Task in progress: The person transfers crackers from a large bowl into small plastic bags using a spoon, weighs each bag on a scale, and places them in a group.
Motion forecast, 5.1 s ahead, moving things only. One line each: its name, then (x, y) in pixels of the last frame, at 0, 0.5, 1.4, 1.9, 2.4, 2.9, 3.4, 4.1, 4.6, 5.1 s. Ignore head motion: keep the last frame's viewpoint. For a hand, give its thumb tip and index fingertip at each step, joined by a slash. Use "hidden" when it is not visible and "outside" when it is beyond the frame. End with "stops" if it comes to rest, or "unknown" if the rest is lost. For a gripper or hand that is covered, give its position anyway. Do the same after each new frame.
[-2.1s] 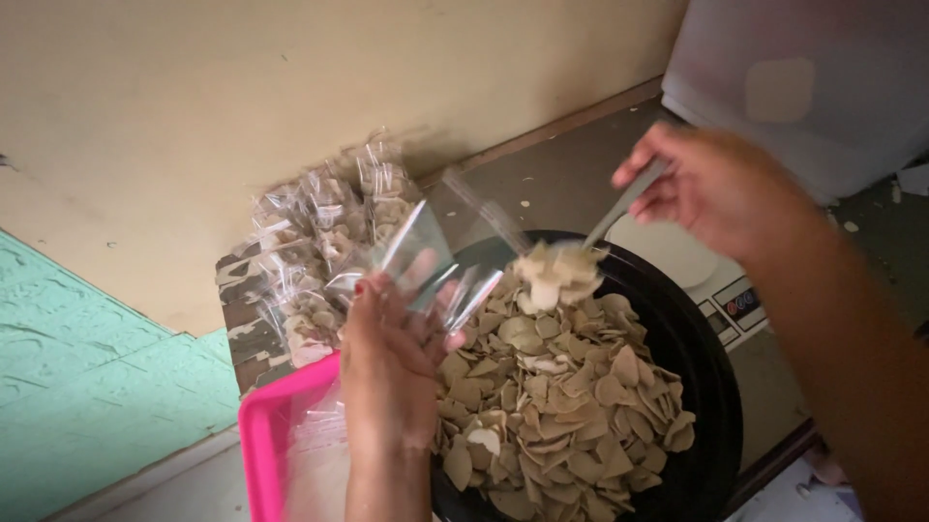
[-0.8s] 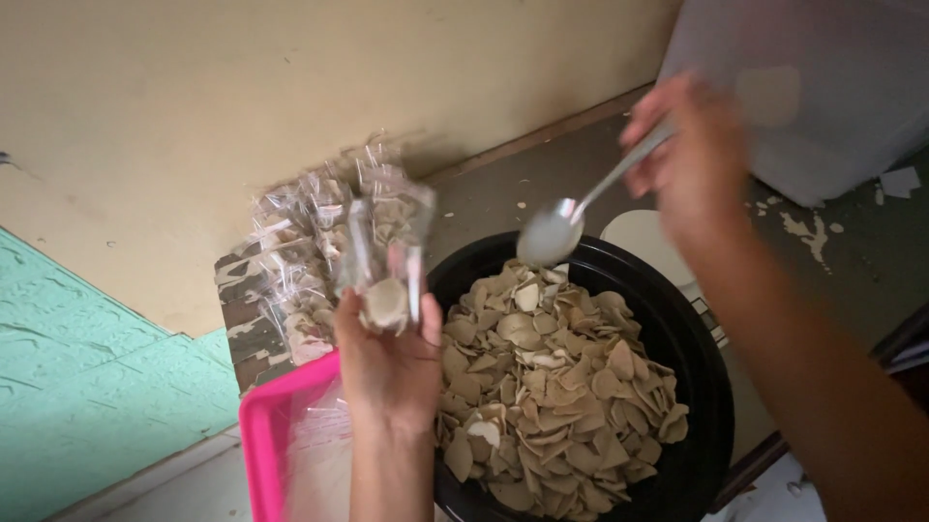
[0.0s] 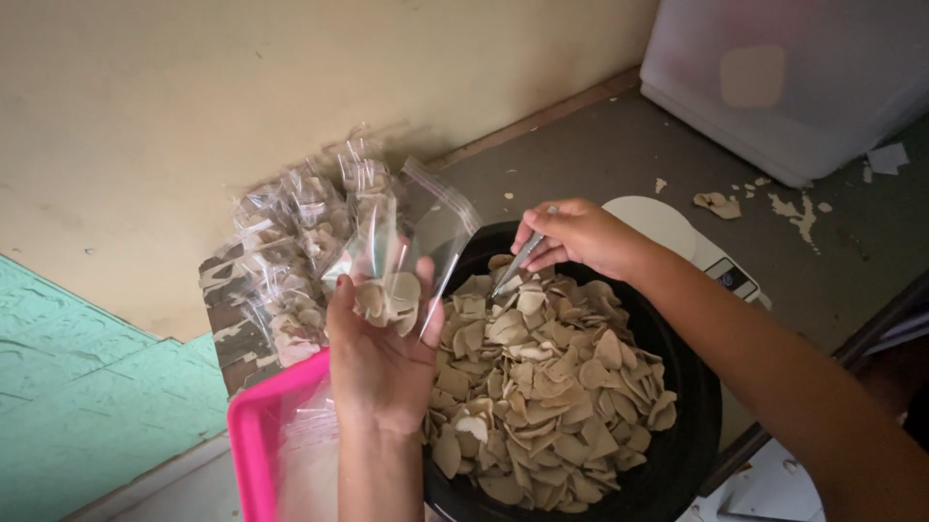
metal spoon: (515, 265) (496, 259) (513, 254) (542, 141) (539, 144) (545, 236) (508, 245) (501, 252) (491, 251) (485, 262)
small clear plastic bag: (405, 257) (414, 256) (394, 258) (415, 263) (413, 259) (367, 262) (349, 263) (357, 261) (360, 261) (365, 262)
left hand: (347, 279)/(374, 263) (355, 278)/(375, 253) (342, 281)/(354, 270) (362, 279)/(381, 257) (352, 274)/(387, 245) (327, 286)/(362, 253) (314, 288)/(343, 261) (296, 283)/(352, 263) (318, 285)/(356, 262) (325, 283)/(361, 267)
right hand: (524, 217)/(519, 242) (512, 216)/(502, 232) (525, 188)/(513, 209) (603, 53)/(576, 74) (647, 32)/(608, 44) (509, 192)/(500, 185) (520, 171)/(508, 178) (516, 193)/(502, 206) (518, 191)/(501, 201) (512, 212)/(497, 227)

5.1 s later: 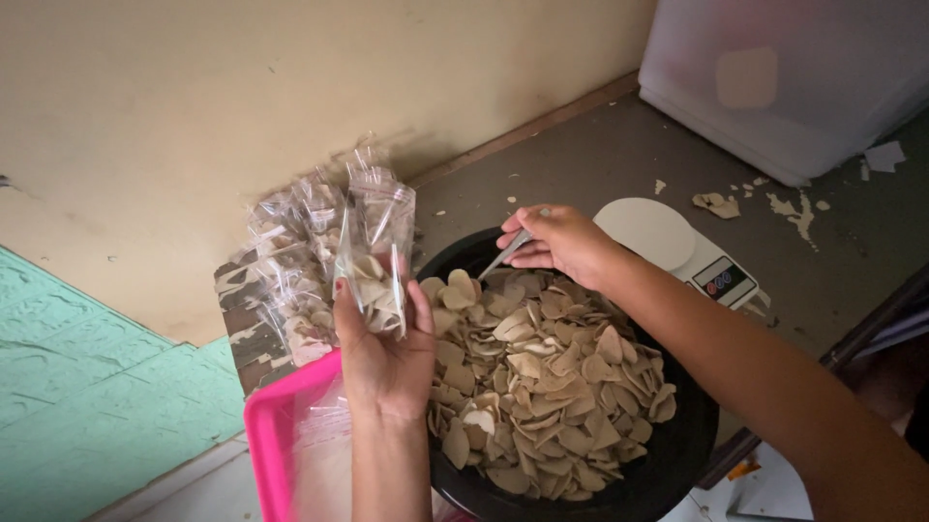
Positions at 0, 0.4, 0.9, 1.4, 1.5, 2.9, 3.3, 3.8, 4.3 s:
metal spoon: (493, 262) (495, 271) (545, 214) (524, 193) (520, 185) (492, 261) (505, 258) (498, 263) (491, 265)
small clear plastic bag: (377, 262) (379, 264) (411, 260) (455, 270) (453, 270) (366, 252) stops
left hand: (339, 282)/(373, 267) (343, 283)/(371, 265) (377, 273)/(401, 257) (413, 273)/(421, 245) (412, 272)/(424, 246) (330, 277)/(368, 256) (332, 276)/(366, 252) (327, 277)/(375, 254) (331, 276)/(374, 259)
right hand: (520, 212)/(505, 227) (518, 214)/(505, 230) (572, 125)/(551, 141) (549, 105)/(527, 125) (562, 87)/(537, 107) (518, 203)/(503, 220) stops

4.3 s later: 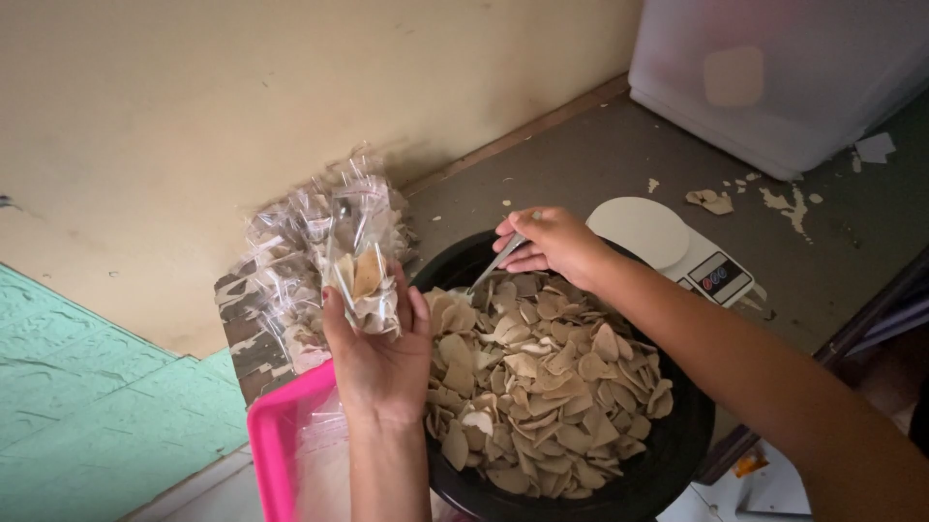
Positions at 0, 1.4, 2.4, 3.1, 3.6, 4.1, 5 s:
metal spoon: (486, 271) (518, 200) (564, 129) (527, 233) (521, 257) (505, 269) (534, 194)
small clear plastic bag: (361, 265) (375, 264) (373, 254) (359, 258) (373, 262) (370, 262) (390, 257)
left hand: (325, 288)/(367, 269) (337, 282)/(371, 271) (336, 283)/(368, 259) (306, 286)/(357, 260) (335, 280)/(369, 265) (333, 281)/(363, 264) (360, 268)/(387, 263)
right hand: (513, 212)/(499, 231) (570, 122)/(549, 140) (663, 26)/(628, 40) (523, 202)/(512, 201) (546, 196)/(531, 210) (526, 218)/(514, 227) (583, 130)/(565, 138)

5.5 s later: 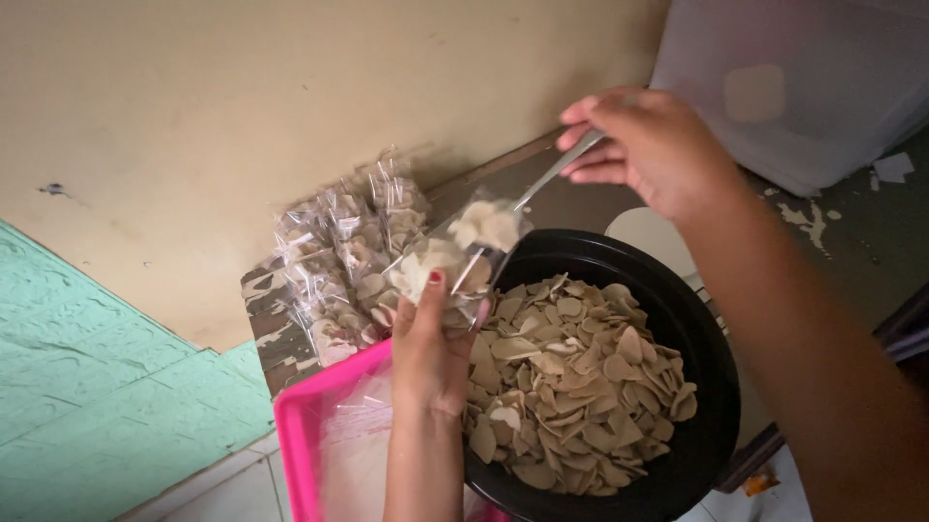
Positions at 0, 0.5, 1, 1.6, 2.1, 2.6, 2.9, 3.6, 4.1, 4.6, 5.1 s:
metal spoon: (536, 187) (602, 124) hidden hidden hidden hidden hidden hidden hidden hidden hidden
small clear plastic bag: (456, 261) (400, 262) (433, 269) (631, 190) (668, 201) (666, 215) (663, 216) (662, 217) (651, 193) (475, 166) (331, 238)
left hand: (440, 279)/(444, 280) (363, 291)/(394, 253) (404, 287)/(423, 267) (398, 286)/(405, 256) (394, 276)/(403, 258) (373, 266)/(381, 256) (365, 263)/(376, 250) (372, 265)/(373, 257) (560, 385)/(564, 330) (542, 418)/(549, 331) (543, 400)/(537, 343)
right hand: (583, 112)/(565, 128) (728, 37)/(682, 46) (489, 292)/(461, 265) (668, 155)/(664, 161) (685, 192)/(688, 199) (693, 219)/(692, 217) (708, 202)/(710, 212) (694, 212)/(689, 221) (672, 186)/(669, 189) (506, 149)/(498, 157) (369, 217)/(369, 228)

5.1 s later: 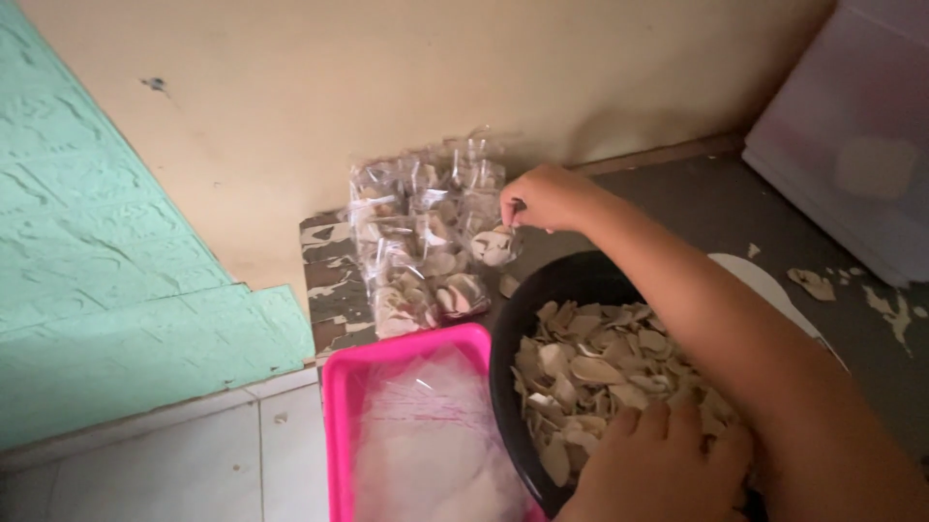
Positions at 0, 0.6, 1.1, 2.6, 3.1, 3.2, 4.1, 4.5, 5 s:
metal spoon: hidden hidden hidden (573, 266) (593, 259) (634, 239) (715, 306) (724, 273) (844, 232)
small clear plastic bag: (493, 238) (498, 252) (517, 222) stops
small clear plastic bag: hidden hidden hidden (407, 377) (510, 340) (544, 328) (600, 290) (592, 297) (611, 310)
left hand: (749, 497)/(734, 424) (736, 476)/(721, 439) outside/(738, 446) (387, 345)/(399, 326) (466, 265)/(493, 271) (513, 269)/(519, 262) (577, 311)/(567, 255) (577, 306)/(564, 266) (592, 329)/(599, 289)
right hand: (515, 219)/(510, 230) (529, 237)/(514, 240) (580, 154)/(545, 136) (574, 229)/(561, 224) (595, 210)/(573, 195) (626, 178)/(583, 177) (628, 285)/(635, 291) (707, 175)/(661, 197) outside

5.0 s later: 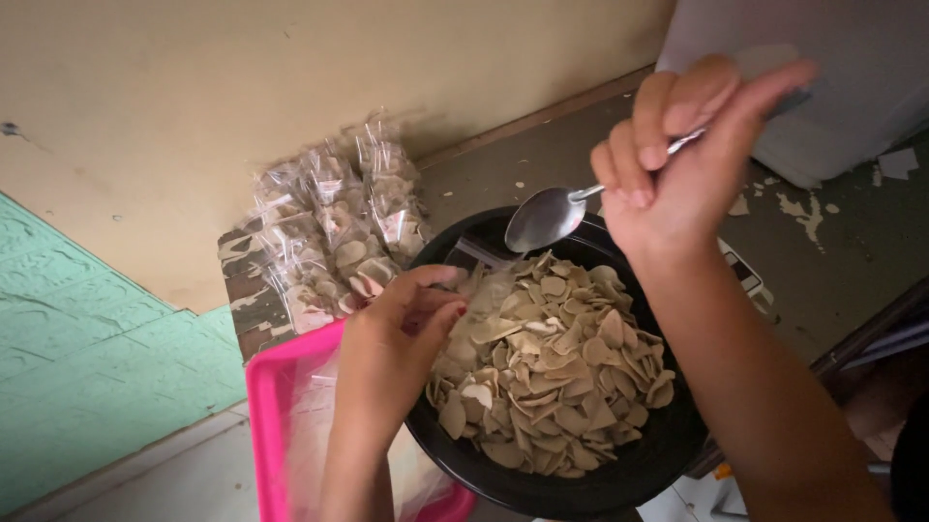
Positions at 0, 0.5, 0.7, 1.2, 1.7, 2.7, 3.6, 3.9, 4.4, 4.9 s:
metal spoon: (598, 188) (560, 212) (555, 203) (515, 238) (480, 222) (485, 220) (522, 153) (508, 182) (484, 237) (532, 174)
small clear plastic bag: (472, 294) (479, 289) (479, 286) (477, 276) (440, 240) (433, 239) (426, 241) (429, 243) (440, 252) (447, 264)
left hand: (457, 316)/(456, 276) (454, 315)/(456, 275) (452, 317)/(454, 273) (438, 293)/(439, 255) (408, 276)/(389, 236) (370, 256)/(409, 229) (368, 260)/(398, 236) (363, 259)/(399, 238) (359, 258)/(417, 238) (375, 258)/(428, 242)
right hand: (800, 91)/(673, 135) (731, 98)/(638, 191) (716, 100)/(618, 162) (569, 134)/(482, 196) (510, 168)/(500, 174) (505, 205)/(509, 191) (571, 136)/(576, 118) (559, 146)/(559, 130) (500, 219)/(500, 196) (566, 131)/(569, 98)

